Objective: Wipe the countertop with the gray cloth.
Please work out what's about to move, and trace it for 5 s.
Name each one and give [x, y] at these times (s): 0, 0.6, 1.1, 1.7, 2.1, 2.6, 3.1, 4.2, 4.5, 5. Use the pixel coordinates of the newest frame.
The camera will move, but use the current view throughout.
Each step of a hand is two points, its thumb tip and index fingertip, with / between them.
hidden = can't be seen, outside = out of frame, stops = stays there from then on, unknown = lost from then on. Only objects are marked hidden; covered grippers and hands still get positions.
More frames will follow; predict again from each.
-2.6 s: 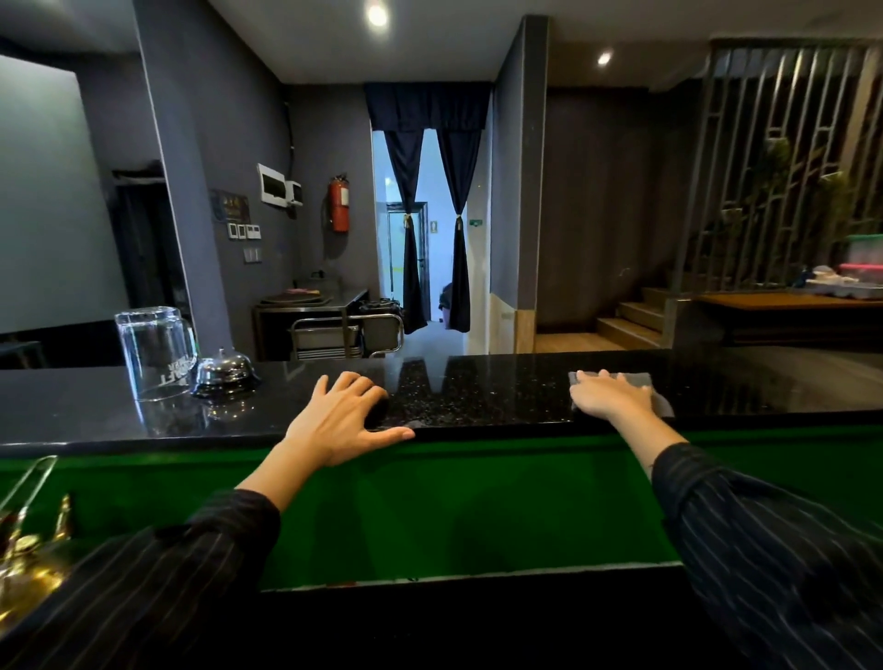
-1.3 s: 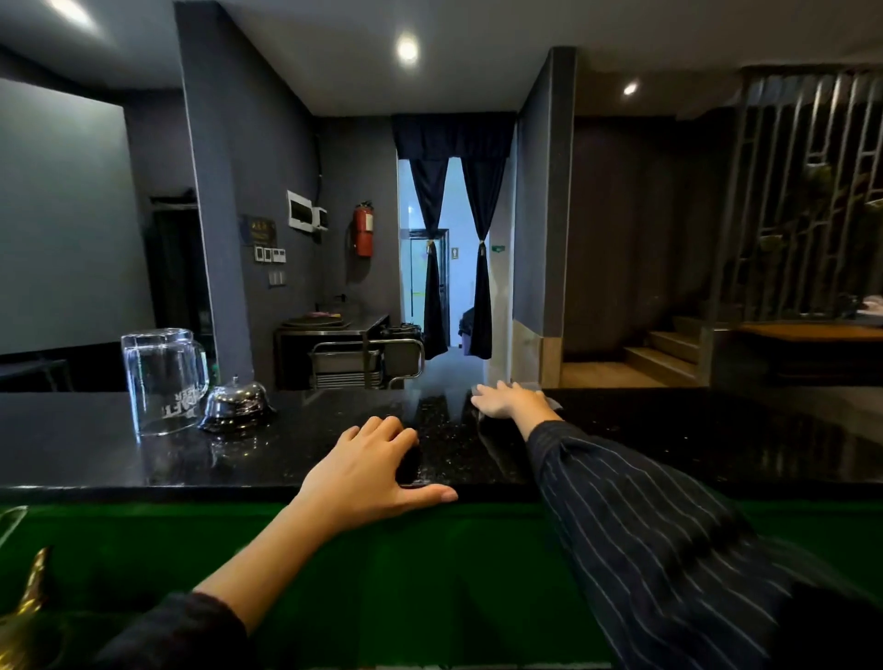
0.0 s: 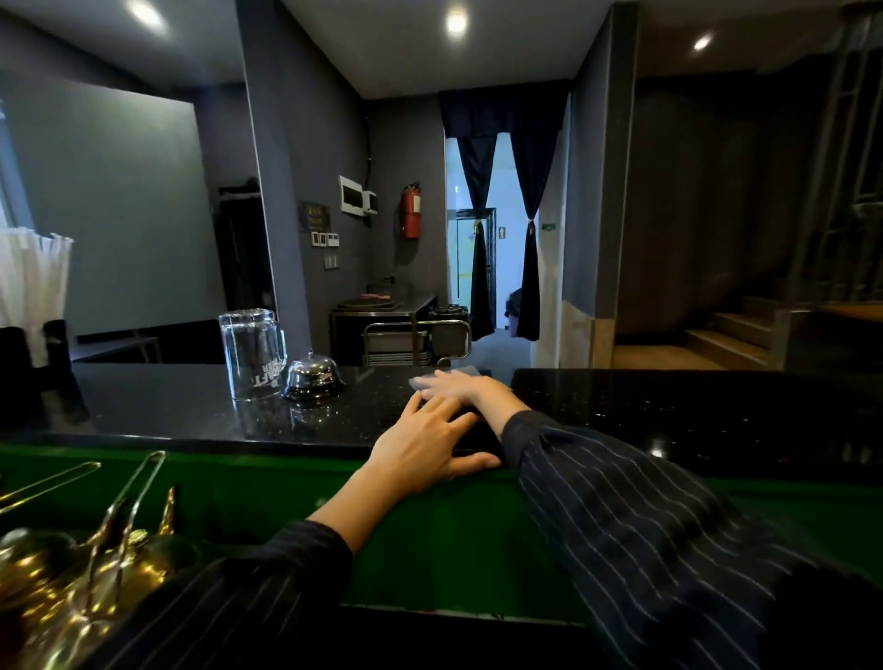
gray cloth: [453, 378] [486, 390] [433, 421] [468, 408] [425, 438] [685, 467] [765, 468] [644, 393] [512, 386] [630, 387]
left hand: [496, 457]/[481, 416] [396, 470]/[382, 421] [373, 483]/[375, 419] [369, 501]/[365, 413] [364, 501]/[358, 411] [390, 493]/[389, 401] [539, 497]/[556, 422] [471, 425]/[455, 399] stops
right hand: [409, 401]/[412, 383] [440, 396]/[442, 383] [399, 421]/[393, 404] [423, 419]/[415, 397] [373, 438]/[366, 422] [619, 459]/[608, 425] [711, 446]/[692, 433] [588, 386]/[591, 376] [464, 388]/[467, 379] [574, 378]/[581, 372]

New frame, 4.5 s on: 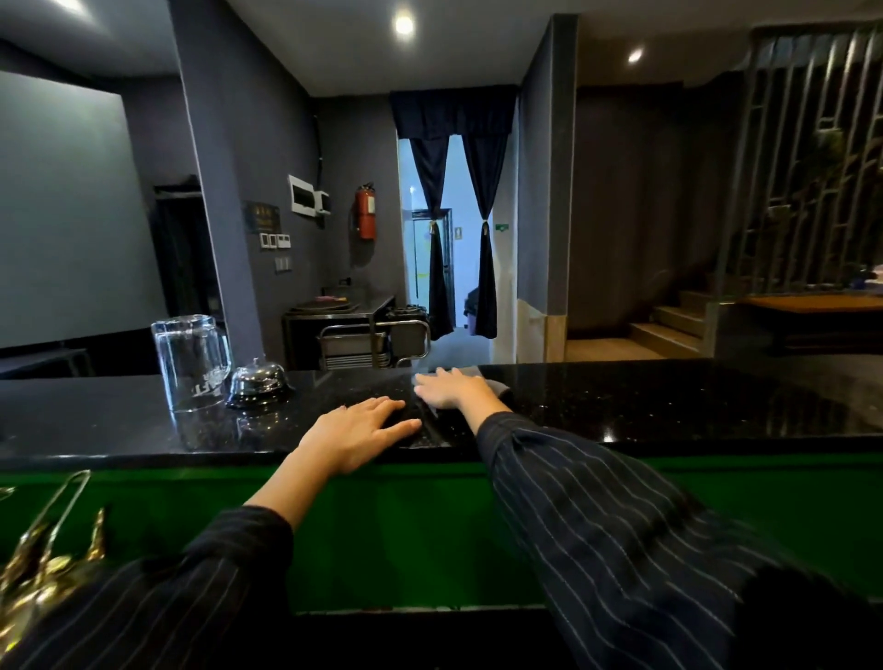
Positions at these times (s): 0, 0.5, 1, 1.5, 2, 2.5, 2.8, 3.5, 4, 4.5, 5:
gray cloth: [462, 384] [572, 379] [418, 380] [507, 397] [460, 390] [358, 416] [374, 436] [353, 434] [556, 430] [819, 422] [629, 422]
left hand: [415, 422]/[405, 398] [417, 427]/[403, 400] [417, 423]/[403, 395] [351, 455]/[344, 430] [359, 466]/[334, 434] [351, 513]/[317, 420] [302, 508]/[289, 425] [299, 511]/[286, 416] [506, 506]/[471, 410] [613, 515]/[559, 410] [616, 490]/[556, 412]
right hand: [415, 389]/[419, 379] [520, 373]/[527, 367] [374, 385]/[398, 368] [462, 391]/[467, 378] [412, 389]/[431, 373] [316, 422]/[321, 408] [319, 432]/[318, 418] [292, 439]/[293, 420] [510, 421]/[495, 402] [764, 403]/[746, 387] [592, 421]/[566, 399]

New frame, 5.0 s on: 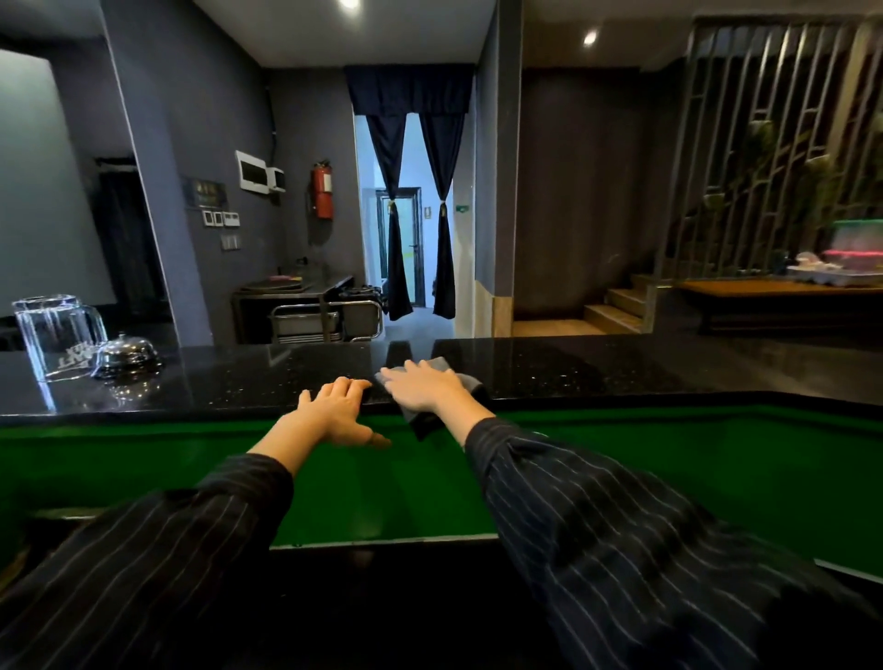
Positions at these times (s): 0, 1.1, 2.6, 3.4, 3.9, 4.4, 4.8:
gray cloth: [429, 387] [554, 345] [591, 356] [501, 352] [558, 374] [335, 379] [283, 400]
left hand: [390, 439]/[366, 379] [493, 383]/[483, 364] [491, 382]/[484, 366] [492, 384]/[498, 372] [288, 400]/[279, 384] [253, 440]/[253, 370] [229, 460]/[200, 382]
right hand: [390, 385]/[384, 369] [528, 338]/[527, 332] [553, 350]/[553, 342] [463, 350]/[466, 345] [509, 369]/[529, 354] [280, 376]/[292, 362] [224, 393]/[231, 380]

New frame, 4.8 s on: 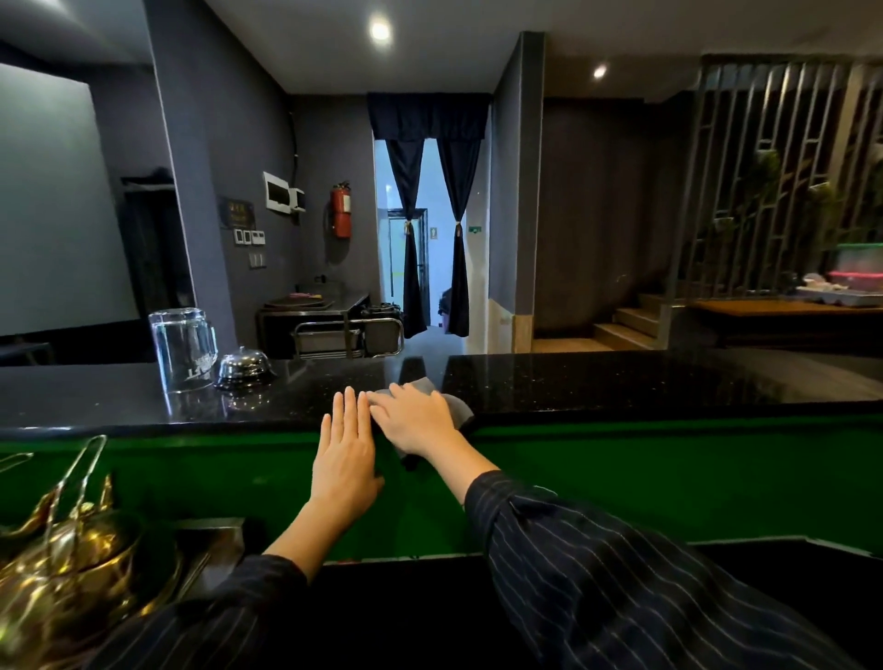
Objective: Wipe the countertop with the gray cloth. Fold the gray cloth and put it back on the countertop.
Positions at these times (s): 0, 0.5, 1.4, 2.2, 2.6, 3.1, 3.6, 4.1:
gray cloth: [425, 410] [352, 410] [324, 530] [326, 548] [240, 465] [218, 393] [203, 392] [211, 400]
left hand: [380, 468]/[357, 392] [315, 483]/[286, 408] [316, 501]/[336, 498] [307, 611]/[298, 602] [187, 514]/[164, 460] [149, 405]/[176, 369] [143, 392]/[167, 388] [179, 391]/[191, 385]
right hand: [375, 402]/[369, 390] [323, 447]/[298, 394] [335, 576]/[318, 481] [334, 485]/[335, 470] [298, 427]/[306, 432] [260, 396]/[273, 369] [259, 386]/[251, 386] [228, 393]/[225, 389]

